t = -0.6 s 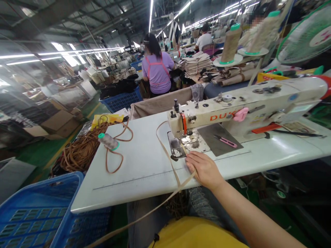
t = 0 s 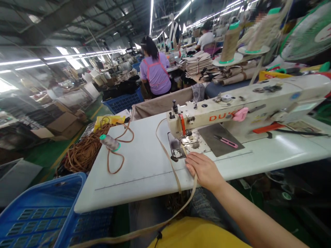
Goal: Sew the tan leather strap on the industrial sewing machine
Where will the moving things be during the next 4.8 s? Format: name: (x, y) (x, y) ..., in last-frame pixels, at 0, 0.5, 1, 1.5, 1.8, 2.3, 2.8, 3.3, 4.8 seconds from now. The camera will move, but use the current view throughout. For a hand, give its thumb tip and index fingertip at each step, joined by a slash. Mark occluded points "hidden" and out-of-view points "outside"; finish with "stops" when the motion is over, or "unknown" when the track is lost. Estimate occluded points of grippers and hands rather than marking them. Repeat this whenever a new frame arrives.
tan leather strap: (195, 183) (191, 181) (189, 181) (189, 180) hidden hidden hidden hidden hidden
pink thread snips: (227, 141) (227, 141) (227, 141) (227, 141) (230, 138) (237, 133) (247, 126) (255, 108) (257, 111)
grey rectangular sheet: (220, 139) (220, 139) (220, 139) (220, 139) (220, 139) (220, 139) (220, 139) (220, 139) (208, 134)
right hand: (187, 164)/(184, 161) (187, 164)/(186, 162) (185, 167)/(186, 164) (183, 168)/(188, 165) stops

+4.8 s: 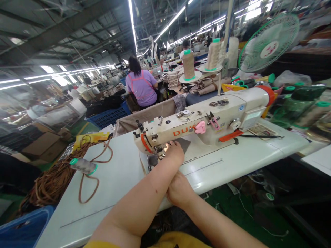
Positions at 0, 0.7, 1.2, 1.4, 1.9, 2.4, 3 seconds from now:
tan leather strap: hidden hidden (168, 199) (166, 193) (162, 180) (158, 170) (162, 195)
grey rectangular sheet: (182, 145) (182, 145) (190, 148) (197, 153) (202, 158) (199, 159) (199, 159)
left hand: (180, 149)/(176, 142) (182, 149)/(177, 141) (194, 155)/(191, 146) (200, 160)/(199, 151) (208, 170)/(204, 159) (190, 205)/(196, 198) (141, 193)/(151, 185)

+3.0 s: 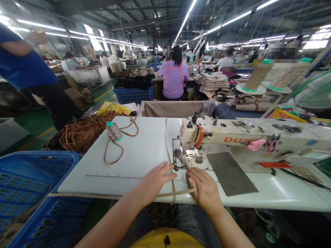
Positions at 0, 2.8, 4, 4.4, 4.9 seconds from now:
tan leather strap: (188, 191) (187, 197) stops
left hand: (165, 180)/(176, 176) (166, 218)/(165, 224) unknown

